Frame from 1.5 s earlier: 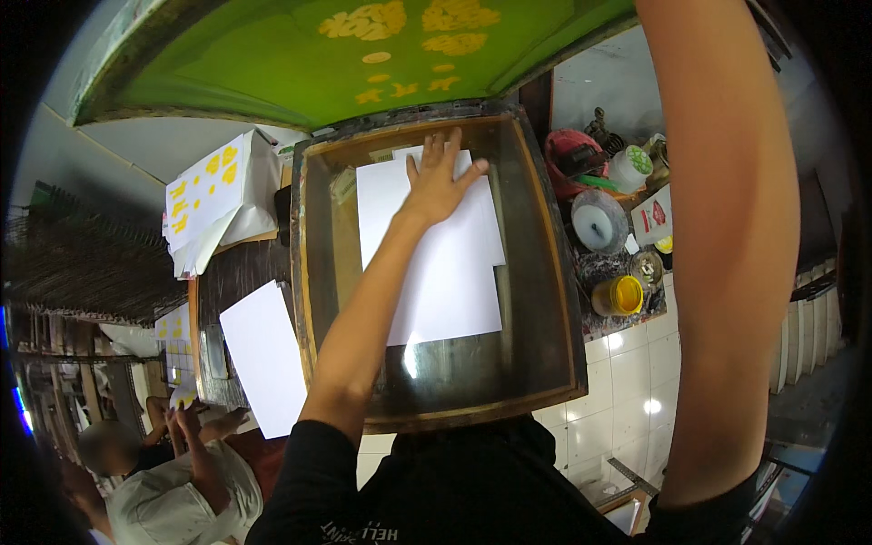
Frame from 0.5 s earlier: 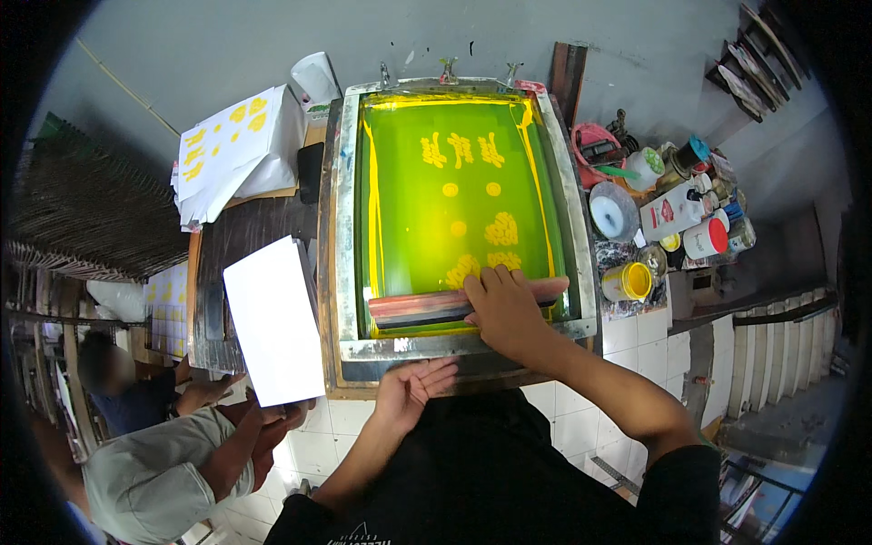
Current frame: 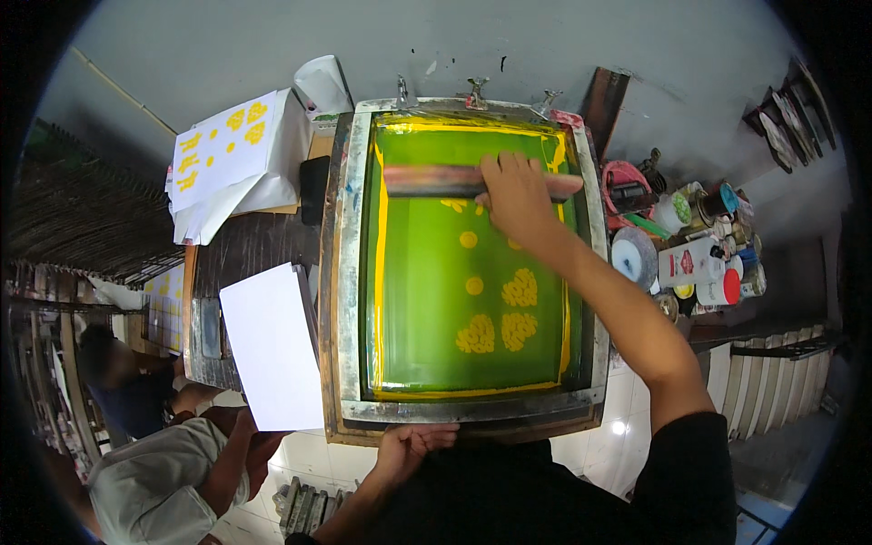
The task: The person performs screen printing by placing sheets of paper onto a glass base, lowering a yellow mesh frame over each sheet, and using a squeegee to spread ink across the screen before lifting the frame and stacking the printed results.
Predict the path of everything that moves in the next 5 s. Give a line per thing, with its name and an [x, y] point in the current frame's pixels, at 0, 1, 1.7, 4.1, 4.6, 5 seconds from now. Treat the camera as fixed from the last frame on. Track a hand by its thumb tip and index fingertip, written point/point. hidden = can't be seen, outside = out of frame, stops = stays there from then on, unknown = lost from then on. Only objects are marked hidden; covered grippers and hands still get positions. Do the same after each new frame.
green mesh screen printing frame: [470, 259] [474, 262] [510, 297] hidden hidden hidden
squeegee with reddish wooden handle: [480, 183] [485, 200] [510, 378] hidden hidden hidden
white paper sheet: [272, 349] [272, 349] [272, 349] [373, 342] [464, 262] [465, 255]
left hand: [417, 425]/[446, 422] [422, 418]/[447, 421] [403, 437]/[445, 404] [419, 304]/[399, 256] [533, 226]/[516, 183] [544, 206]/[520, 161]
right hand: [482, 199]/[488, 171] [485, 208]/[494, 187] [559, 373]/[585, 357] unknown

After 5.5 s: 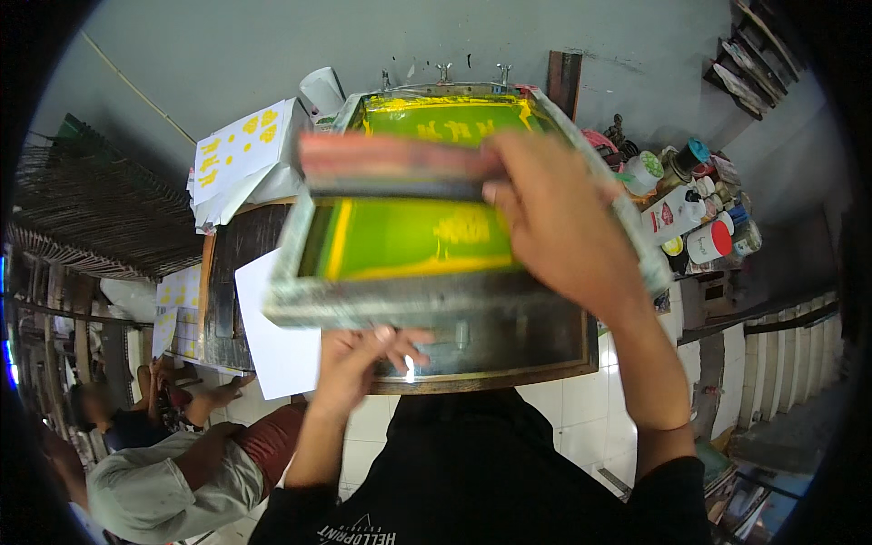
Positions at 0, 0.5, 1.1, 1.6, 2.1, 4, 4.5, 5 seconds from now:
green mesh screen printing frame: [450, 202] [456, 219] [458, 225] [457, 220] [455, 217] [460, 24] stops
squeegee with reddish wooden handle: [450, 170] [461, 307] [455, 152] [452, 100] [454, 135] hidden hidden hidden
white paper sheet: hidden hidden hidden hidden hidden [333, 281] [190, 312] [190, 312]
white paper sheet: [278, 334] [278, 334] [278, 334] [278, 334] [278, 334] [278, 334] [292, 318] [329, 313]
left hand: [385, 322]/[411, 327] [410, 365]/[424, 359] [404, 384]/[430, 385] [407, 385]/[431, 383] [405, 374]/[425, 373] [282, 321]/[284, 320] [324, 388]/[307, 347] [387, 376]/[391, 366]
right hand: [493, 187]/[494, 153] [463, 321]/[467, 295] [457, 163]/[458, 141] [451, 107]/[453, 93] [455, 143]/[458, 125] outside unknown

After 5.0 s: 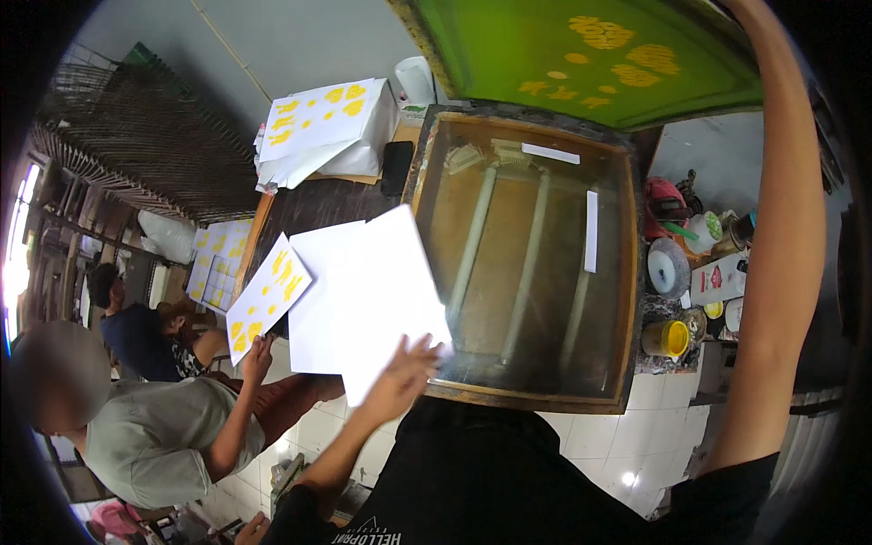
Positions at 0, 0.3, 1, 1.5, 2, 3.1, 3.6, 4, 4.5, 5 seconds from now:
green mesh screen printing frame: [585, 58] [584, 59] [598, 90] [609, 119] [530, 236] [524, 237] [526, 238] [527, 236] [547, 229] [596, 79]
squeegee with reddish wooden handle: hidden hidden hidden [609, 31] [519, 321] [542, 131] [536, 127] [537, 203] [540, 328] hidden
white paper sheet: [388, 302] [415, 312] [535, 238] [527, 243] stops
left hand: [429, 376]/[435, 367] [442, 292]/[430, 258] [580, 216]/[569, 180] [537, 181]/[546, 157] [464, 367]/[479, 364] [456, 390]/[476, 392] [456, 382]/[479, 385] [456, 375]/[476, 380] [445, 365]/[480, 360] [459, 272]/[416, 222]

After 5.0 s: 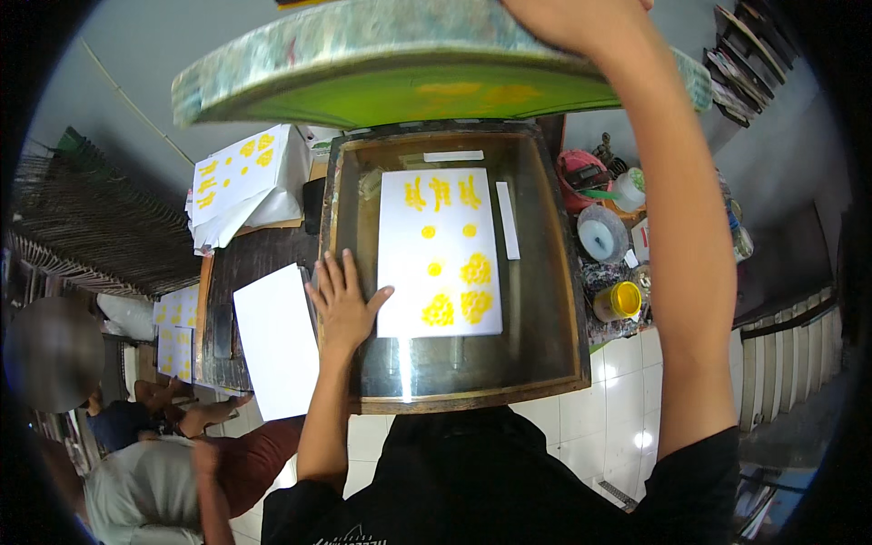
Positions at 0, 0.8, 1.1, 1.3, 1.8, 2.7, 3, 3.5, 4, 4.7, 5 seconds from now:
green mesh screen printing frame: [436, 75] [440, 63] [442, 60] [440, 59] [437, 52] [441, 53] [458, 215] [447, 238] stops
squeegee with reddish wooden handle: hidden hidden hidden hidden hidden hidden [454, 133] [457, 327] [454, 250] [446, 129] [447, 127]
white paper sheet: [439, 252] [249, 352] [228, 338] [228, 338] [228, 338] [228, 338] [228, 338] [228, 338] [228, 338] hidden hidden
white paper sheet: [277, 341] [277, 341] [286, 350] [305, 335] [377, 315] [451, 242] [461, 293] stops
left hand: [390, 292]/[339, 254] [306, 387]/[284, 349] [314, 399]/[311, 380] [352, 397]/[361, 377] [418, 277]/[401, 241] [511, 178]/[484, 143] [365, 289]/[386, 265] [417, 382]/[430, 375] [414, 394]/[421, 405] [416, 402]/[439, 404] [415, 400]/[437, 400]

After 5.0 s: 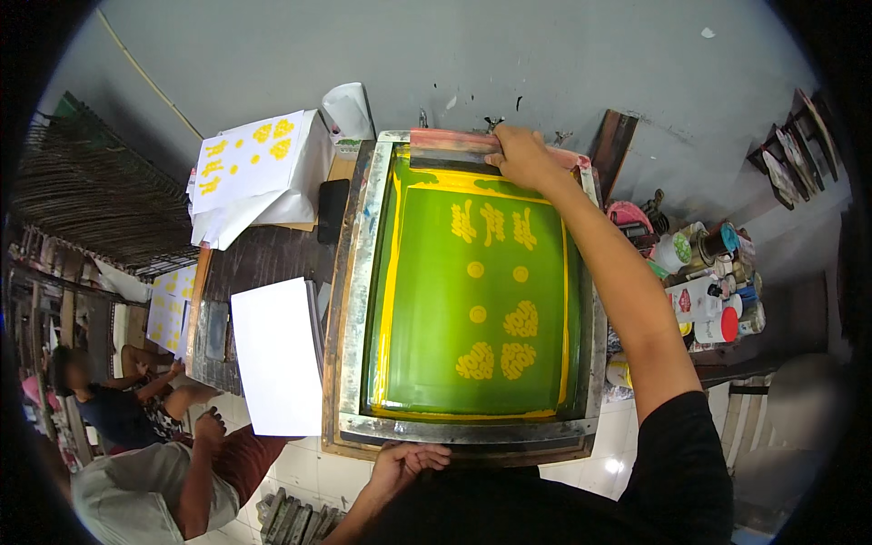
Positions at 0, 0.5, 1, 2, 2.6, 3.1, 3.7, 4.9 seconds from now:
green mesh screen printing frame: [474, 286] [478, 277] [490, 224] [526, 89] [543, 96] [476, 271] [472, 282] [491, 123]
squeegee with reddish wooden handle: [497, 153] [514, 136] [651, 238] hidden [732, 17] [541, 341] [496, 153] [696, 135]
white paper sheet: [503, 404] [503, 404] [503, 404] [396, 325] [260, 365] [229, 349] [229, 349] hidden
left hand: [416, 445]/[439, 447] [412, 445]/[431, 442] [380, 484]/[442, 337] [322, 363]/[320, 352] [229, 369]/[219, 349] [434, 440]/[448, 443] [432, 439]/[432, 444] [187, 86]/[172, 72]
right hand: [491, 160]/[498, 141] [519, 146]/[535, 132] [686, 279]/[734, 220] outside [711, 26]/[717, 9] [572, 354]/[586, 337] [493, 160]/[494, 140] [686, 142]/[689, 127]

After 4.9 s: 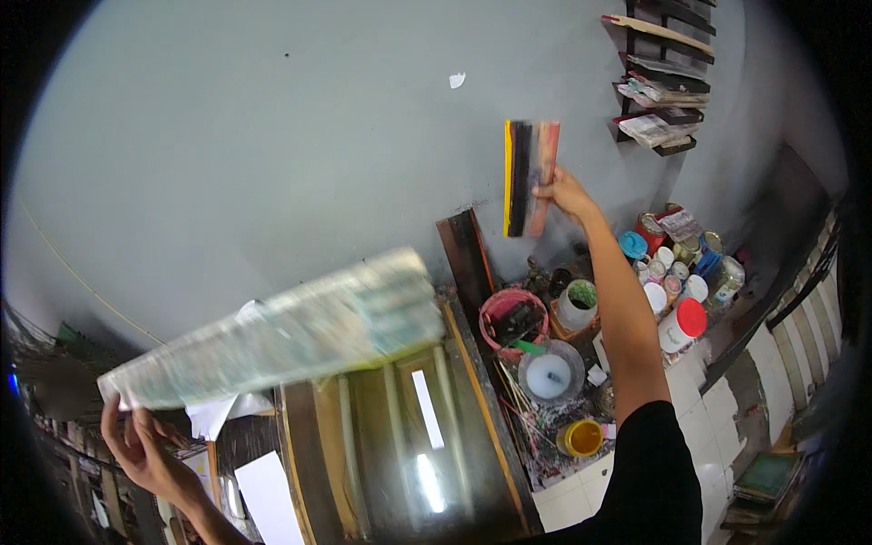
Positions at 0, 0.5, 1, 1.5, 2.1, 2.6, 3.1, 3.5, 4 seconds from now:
green mesh screen printing frame: [293, 334] [276, 202] [289, 201] [296, 206] [292, 223] stops
squeegee with reddish wooden handle: [531, 178] [515, 244] [517, 245] [510, 240] stops
white paper sheet with yellow print: [210, 369] [210, 369] [210, 369] [210, 369] [210, 369] [210, 369] [213, 367] [198, 375] [356, 490]
left hand: [132, 409]/[126, 395] [121, 195]/[120, 181] [156, 144]/[155, 144] [189, 134]/[171, 128] [204, 342]/[195, 335] [251, 385]/[246, 374] [257, 376]/[250, 371] [215, 383]/[214, 377] outside
right hand: [532, 190]/[531, 171] [523, 252]/[521, 240] [528, 255]/[524, 241] [577, 212]/[570, 179] [645, 398]/[659, 344] [525, 537]/[552, 506] outside outside outside/[472, 543]

